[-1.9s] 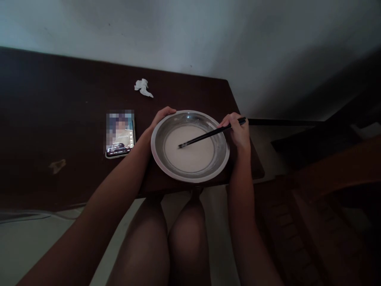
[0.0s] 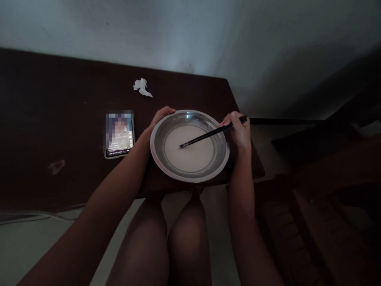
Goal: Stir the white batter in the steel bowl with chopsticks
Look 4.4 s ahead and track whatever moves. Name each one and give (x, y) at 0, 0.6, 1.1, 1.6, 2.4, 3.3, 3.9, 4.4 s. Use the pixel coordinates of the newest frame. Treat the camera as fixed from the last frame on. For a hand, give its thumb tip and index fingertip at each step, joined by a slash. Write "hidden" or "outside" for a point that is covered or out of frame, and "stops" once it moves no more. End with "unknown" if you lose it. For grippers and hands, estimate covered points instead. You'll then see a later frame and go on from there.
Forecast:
pair of black chopsticks: (213, 133) (222, 130) (214, 133) (214, 128) (217, 128) (220, 131) (215, 128) (220, 130)

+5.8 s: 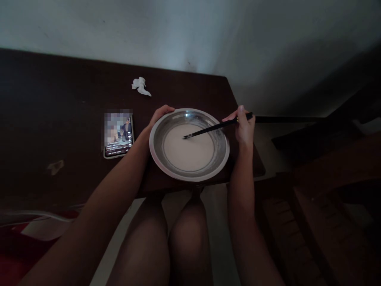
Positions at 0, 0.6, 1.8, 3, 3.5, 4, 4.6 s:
pair of black chopsticks: (218, 126) (213, 131) (216, 125) (219, 128) (213, 133) (214, 127) (214, 132)
right hand: (241, 105)/(230, 122) (236, 108)/(227, 123) (239, 106)/(228, 121) (242, 104)/(229, 119) (234, 108)/(226, 121) stops

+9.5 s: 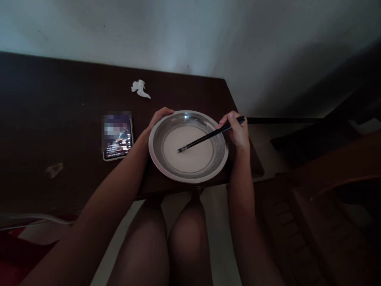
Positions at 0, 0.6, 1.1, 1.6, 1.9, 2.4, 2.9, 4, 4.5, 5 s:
pair of black chopsticks: (211, 134) (219, 130) (215, 135) (212, 134) (219, 132) (212, 134) (215, 129) (216, 130) (218, 133) (213, 134)
right hand: (229, 111)/(223, 123) (239, 106)/(228, 121) (235, 108)/(225, 122) (231, 109)/(224, 122) (237, 107)/(227, 121) (233, 109)/(224, 121) (235, 108)/(226, 121) (238, 108)/(226, 120) (239, 107)/(227, 121) (234, 109)/(225, 122)

